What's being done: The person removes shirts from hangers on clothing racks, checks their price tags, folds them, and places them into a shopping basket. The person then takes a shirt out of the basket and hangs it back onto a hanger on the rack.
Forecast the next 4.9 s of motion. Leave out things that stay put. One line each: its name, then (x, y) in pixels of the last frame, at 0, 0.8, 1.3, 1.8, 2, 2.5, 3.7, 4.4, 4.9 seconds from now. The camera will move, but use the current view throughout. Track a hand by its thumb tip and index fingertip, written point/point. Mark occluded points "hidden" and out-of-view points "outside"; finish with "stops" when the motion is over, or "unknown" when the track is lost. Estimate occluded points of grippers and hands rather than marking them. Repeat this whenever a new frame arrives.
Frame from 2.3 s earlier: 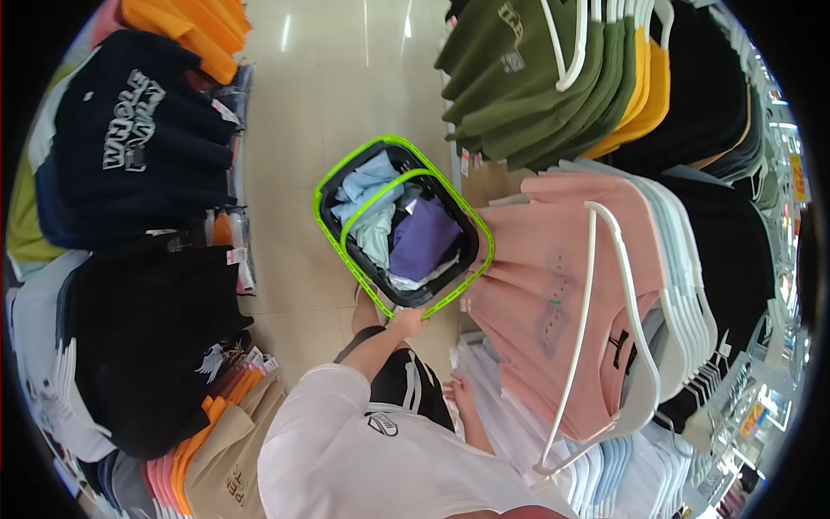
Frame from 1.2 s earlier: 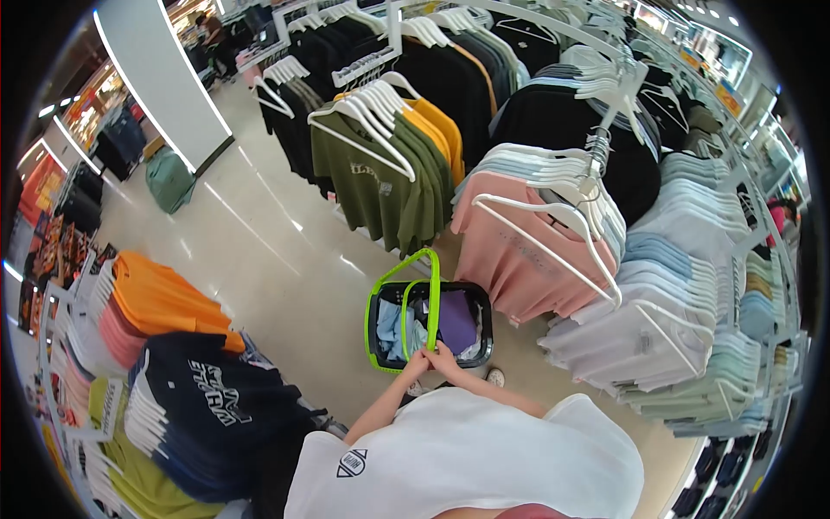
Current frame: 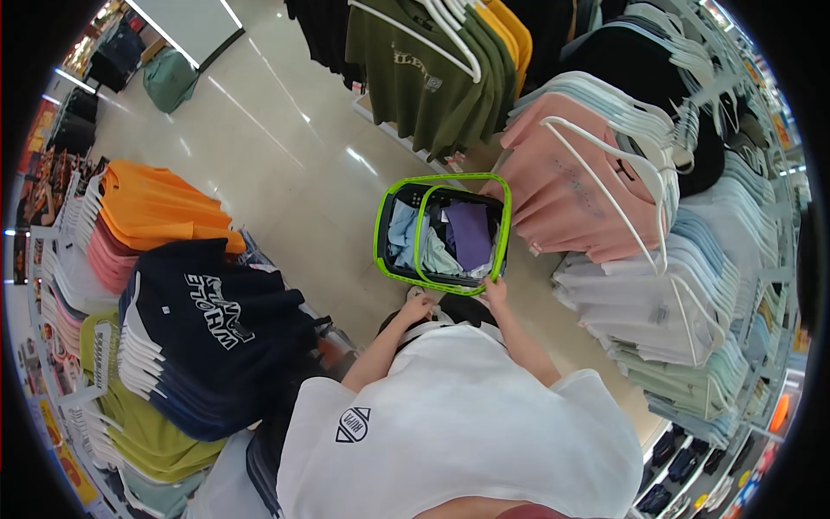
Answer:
light blue T-shirt: (403, 231) (403, 231) (403, 231) (403, 231) (403, 231) (403, 231) (466, 202) (560, 270) (551, 314)
left hand: (432, 305)/(432, 300) (429, 249)/(423, 241) (439, 244)/(428, 232) (429, 278)/(427, 271) (430, 264)/(427, 257) (415, 248)/(406, 234) (449, 212)/(449, 207) (551, 276)/(564, 270) (532, 350)/(569, 309)
right hand: (484, 277)/(485, 275) (490, 265)/(496, 268) (480, 290)/(487, 289) (503, 269)/(508, 268) (503, 275)/(507, 272) (501, 273)/(507, 269) (510, 202)/(506, 190) (582, 272)/(591, 258) (589, 324)/(592, 318)

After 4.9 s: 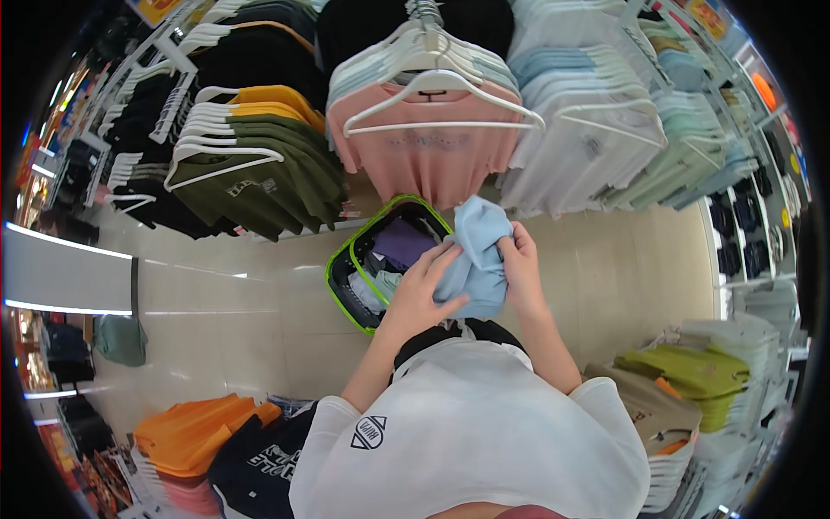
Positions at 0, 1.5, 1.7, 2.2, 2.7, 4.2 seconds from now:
light blue T-shirt: (476, 257) (659, 299) (663, 289) (681, 224) (685, 198) (730, 186)
left hand: (467, 305)/(459, 250) (672, 287)/(661, 292) (679, 276)/(667, 288) (698, 206)/(684, 217) (705, 200)/(694, 207) (739, 182)/(734, 189)
right hand: (498, 237)/(496, 230) (726, 397)/(729, 387) (736, 354)/(733, 343) (733, 222)/(732, 220) (736, 201)/(737, 202) (783, 190)/(778, 185)

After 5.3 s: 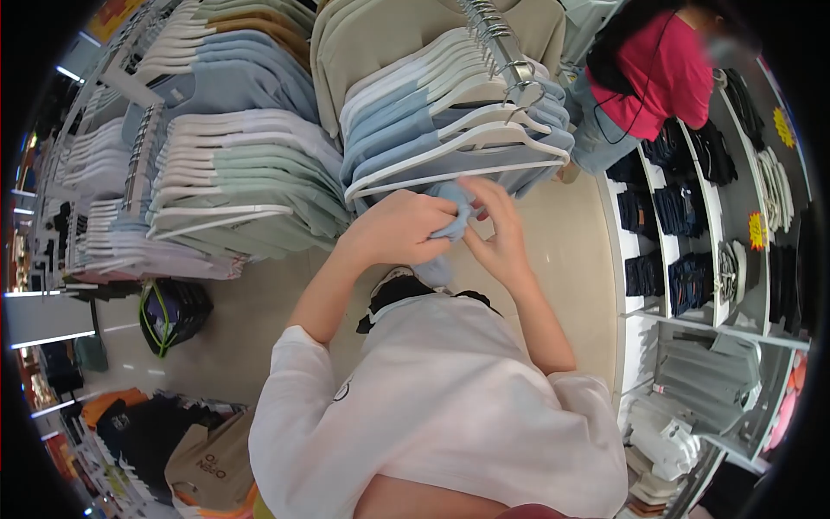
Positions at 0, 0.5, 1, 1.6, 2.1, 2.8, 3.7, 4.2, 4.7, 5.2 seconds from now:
light blue T-shirt: (449, 223) (459, 241) (461, 266) (425, 233) (406, 221) (394, 203) (471, 201) (509, 201) (508, 185) (469, 197)
white plastic hanger: (469, 154) (469, 154) (469, 154) (469, 154) (453, 163) (500, 151) (515, 164) (552, 156) (494, 148) (507, 146)
left hand: (440, 239)/(442, 228) (395, 245)/(404, 226) (395, 254)/(405, 241) (364, 218)/(371, 210) (340, 185)/(346, 184) (499, 124)/(487, 124) (530, 136)/(515, 126) (533, 137)/(520, 130) (470, 194)/(443, 186) (405, 265)/(396, 264)
right hand: (472, 218)/(469, 200) (543, 213)/(539, 208) (536, 254)/(538, 250) (469, 215)/(462, 207) (451, 175)/(442, 172) (448, 184)/(452, 172) (561, 194)/(563, 186) (623, 187)/(627, 185) (525, 236)/(518, 230) (480, 227)/(480, 229)

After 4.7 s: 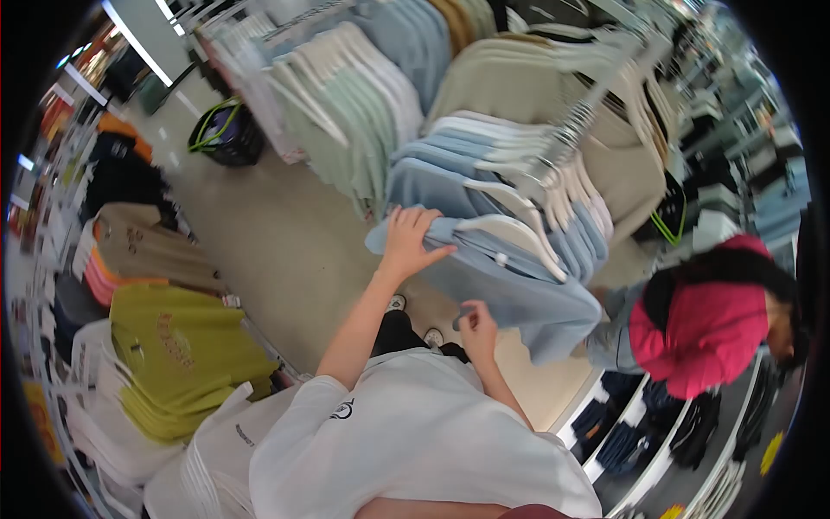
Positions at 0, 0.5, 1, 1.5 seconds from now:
light blue T-shirt: (499, 283) (469, 267) (466, 247) hidden
left hand: (450, 243)/(436, 217) (372, 253)/(368, 247) (241, 315)/(244, 316) (236, 321)/(236, 324)
right hand: (465, 321)/(465, 311) (458, 300)/(458, 303) (362, 250)/(365, 254) (270, 196)/(268, 194)

